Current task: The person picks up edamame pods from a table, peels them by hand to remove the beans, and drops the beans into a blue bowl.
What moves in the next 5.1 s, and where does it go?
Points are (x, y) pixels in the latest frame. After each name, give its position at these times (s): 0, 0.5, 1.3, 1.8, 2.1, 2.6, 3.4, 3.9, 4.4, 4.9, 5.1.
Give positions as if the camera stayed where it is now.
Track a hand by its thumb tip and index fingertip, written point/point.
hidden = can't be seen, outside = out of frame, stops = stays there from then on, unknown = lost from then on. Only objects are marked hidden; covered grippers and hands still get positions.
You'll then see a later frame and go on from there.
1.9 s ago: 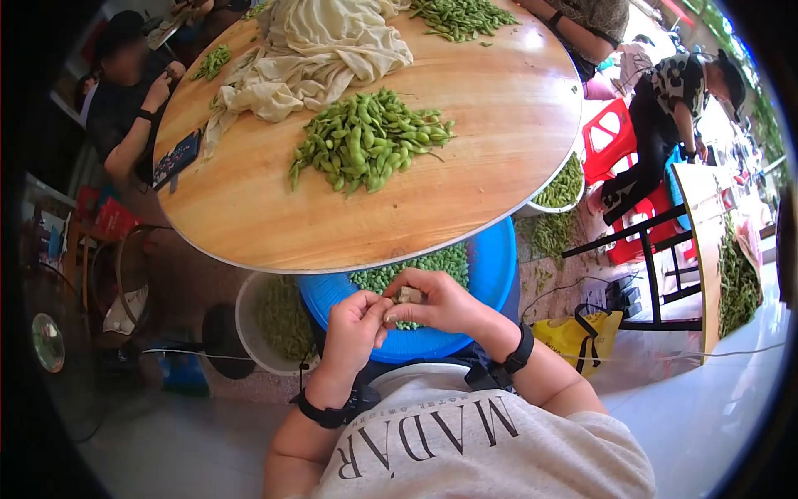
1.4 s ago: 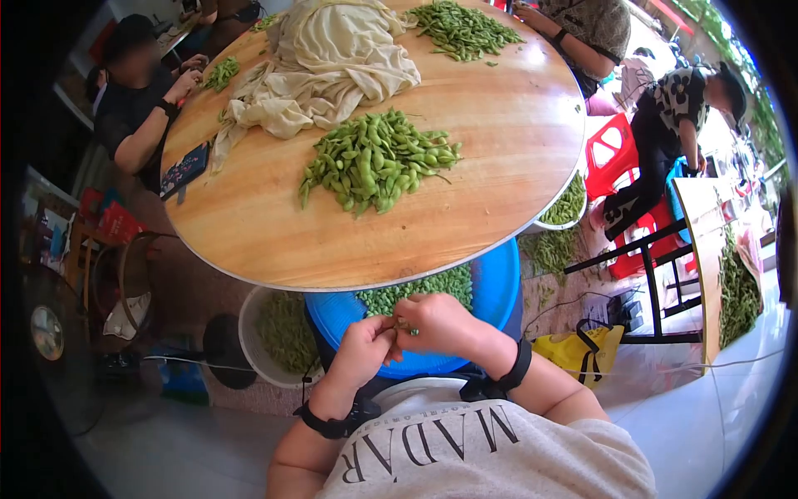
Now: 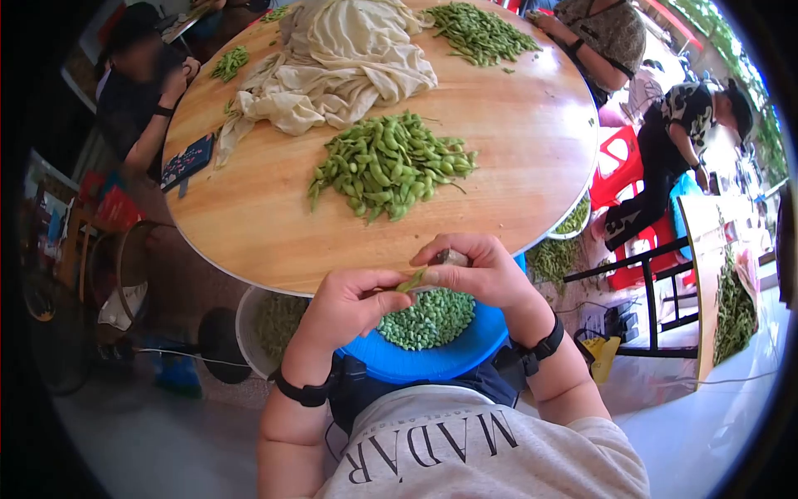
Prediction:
green edamame pod: (411, 281) (421, 306) (414, 321) (420, 335) (421, 338) (406, 348) hidden hidden hidden hidden hidden
green edamame pod: hidden hidden hidden hidden hidden hidden hidden (425, 206) (429, 297) (425, 328) (415, 334)
left hand: (405, 295)/(410, 283) (415, 317)/(413, 299) (403, 305)/(416, 319) (414, 318)/(423, 333) (409, 345)/(418, 349) (407, 340)/(410, 350) (299, 349)/(287, 333) (381, 277)/(385, 256) (419, 307)/(420, 291) (418, 336)/(421, 323) (411, 341)/(414, 329)
right hand: (428, 273)/(419, 262) (438, 290)/(430, 319) (428, 327)/(434, 333) (425, 335)/(428, 323) (431, 335)/(424, 325) (414, 357)/(418, 341) (448, 263)/(440, 254) (436, 216)/(440, 216) (449, 279)/(440, 310) (434, 313)/(422, 336) (420, 318)/(414, 340)

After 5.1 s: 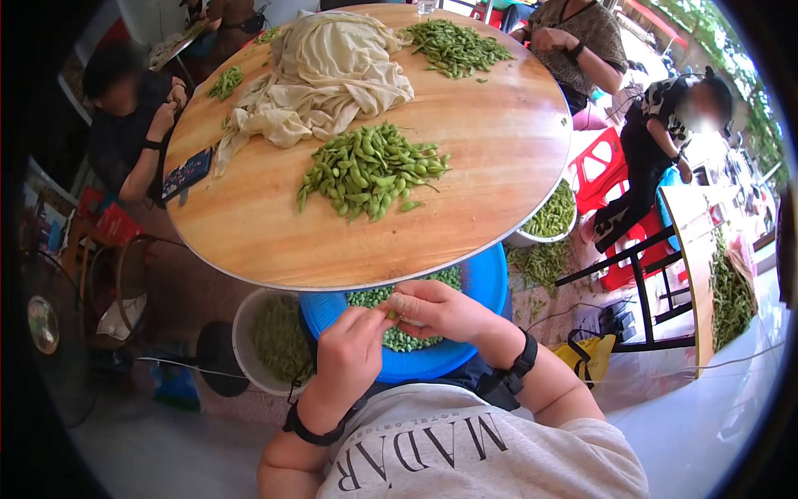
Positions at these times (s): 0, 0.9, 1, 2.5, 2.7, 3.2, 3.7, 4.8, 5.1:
green edamame pod: (389, 312) (395, 329) (399, 330) hidden hidden hidden hidden hidden hidden
green edamame pod: hidden hidden hidden (416, 168) (403, 245) (399, 294) (397, 297) (397, 315) (390, 321)
left hand: (386, 320)/(387, 307) (386, 325)/(390, 330) (389, 327)/(392, 332) (361, 274)/(355, 252) (403, 259)/(396, 240) (403, 308)/(395, 293) (403, 309)/(392, 297) (390, 309)/(393, 322) (378, 310)/(378, 324)
right hand: (392, 296)/(389, 319) (407, 343)/(424, 336) (410, 338)/(426, 332) (423, 163)/(418, 168) (416, 232)/(407, 241) (408, 276)/(401, 300) (406, 283)/(406, 306) (397, 322)/(403, 303) (401, 326)/(398, 310)

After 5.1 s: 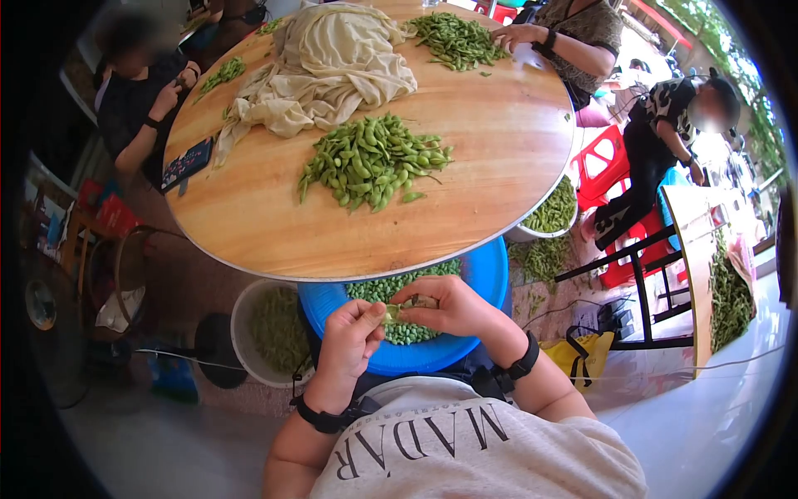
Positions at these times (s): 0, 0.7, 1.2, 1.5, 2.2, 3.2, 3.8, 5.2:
green edamame pod: hidden hidden (419, 158) (393, 222) (406, 288) (390, 286) (399, 314) hidden
left hand: (379, 302)/(378, 316) (300, 327)/(293, 317) (316, 285)/(313, 273) (381, 239)/(378, 219) (405, 306)/(400, 294) (378, 292)/(385, 299) (392, 314)/(394, 319) (348, 283)/(349, 270)
right hand: (402, 317)/(399, 302) (412, 213)/(405, 194) (421, 169)/(426, 159) (403, 217)/(407, 218) (417, 270)/(417, 299) (395, 298)/(407, 301) (407, 316)/(404, 305) (434, 180)/(432, 172)

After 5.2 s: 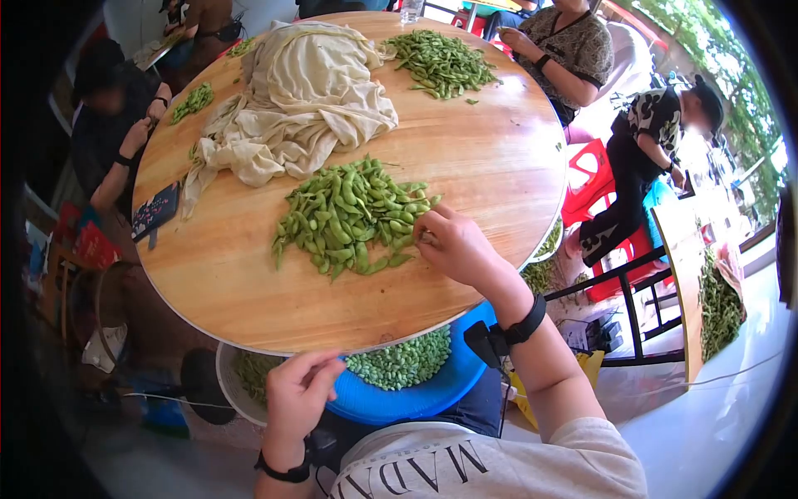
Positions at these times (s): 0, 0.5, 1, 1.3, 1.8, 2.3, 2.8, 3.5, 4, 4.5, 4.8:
green edamame pod: hidden (416, 233) (403, 352) (394, 363) (386, 369) (391, 383) (390, 385) (387, 386) (382, 401) (373, 382) (299, 382)
left hand: (338, 366)/(337, 352) (374, 338)/(376, 326) (397, 365)/(399, 356) (393, 376)/(386, 365) (385, 382)/(380, 374) (384, 388)/(386, 387) (383, 391)/(387, 388) (375, 386)/(384, 387) (375, 396)/(374, 385) (373, 384)/(372, 373) (295, 387)/(298, 378)
right hand: (423, 243)/(420, 234) (423, 247)/(422, 235) (424, 350)/(415, 333) (415, 352)/(403, 378) (394, 366)/(396, 382) (394, 395)/(401, 372) (411, 375)/(414, 363) (393, 390)/(391, 391) (389, 410)/(393, 405) (384, 393)/(387, 387) (412, 386)/(407, 377)

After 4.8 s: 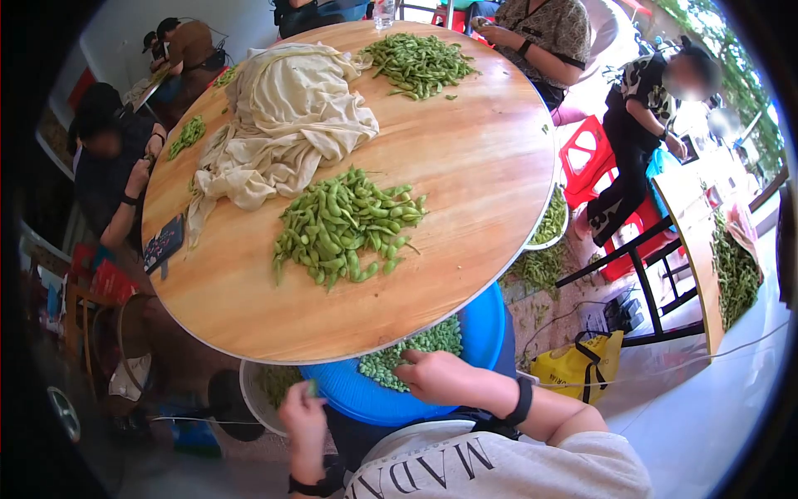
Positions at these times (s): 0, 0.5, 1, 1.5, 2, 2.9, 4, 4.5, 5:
green edamame pod: hidden (413, 209) (381, 321) (390, 381) (381, 409) (389, 393) (313, 389) hidden hidden
green edamame pod: hidden hidden hidden hidden hidden hidden hidden (404, 201) (364, 343)
left hand: (307, 394)/(309, 385) (320, 384)/(324, 379) (384, 331)/(381, 317) (386, 388)/(385, 381) (387, 393)/(390, 390) (385, 394)/(384, 390) (314, 396)/(306, 385) (340, 374)/(337, 358) (371, 355)/(372, 341)
right hand: (415, 384)/(410, 377) (422, 216)/(424, 208) (394, 340)/(394, 324) (396, 373)/(399, 394) (388, 422)/(393, 431) (388, 387)/(403, 396) (411, 385)/(402, 376) (410, 210)/(415, 202) (396, 328)/(395, 346)

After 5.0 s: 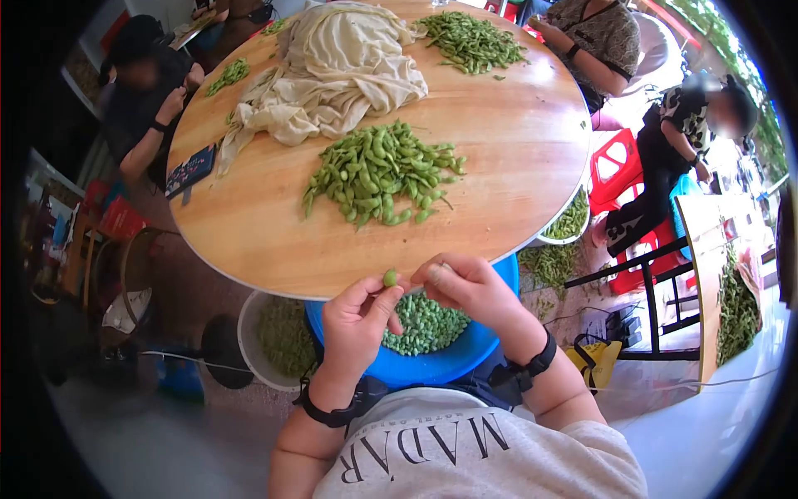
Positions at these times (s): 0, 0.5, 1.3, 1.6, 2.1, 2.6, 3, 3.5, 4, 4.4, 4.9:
green edamame pod: (391, 278) (404, 327) (411, 330) (406, 332) (409, 339) (396, 329) (348, 316) hidden hidden hidden hidden
green edamame pod: hidden hidden hidden hidden hidden hidden (431, 188) (396, 272) (404, 321) (403, 328) (396, 322)
left hand: (396, 291)/(400, 278) (404, 337)/(398, 322) (406, 319)/(415, 321) (393, 315)/(403, 320) (402, 342)/(409, 341) (399, 326)/(401, 319) (348, 321)/(353, 314) (354, 310)/(354, 288) (401, 330)/(398, 318) (401, 338)/(399, 327) (395, 328)/(398, 325)
right hand: (428, 266)/(421, 287) (417, 307)/(419, 337) (420, 330)/(426, 332) (423, 337)/(424, 339) (420, 333)/(419, 322) (415, 339)/(417, 324) (440, 198)/(439, 193) (406, 278)/(402, 278) (421, 304)/(414, 336) (411, 318)/(409, 342) (400, 325)/(409, 338)

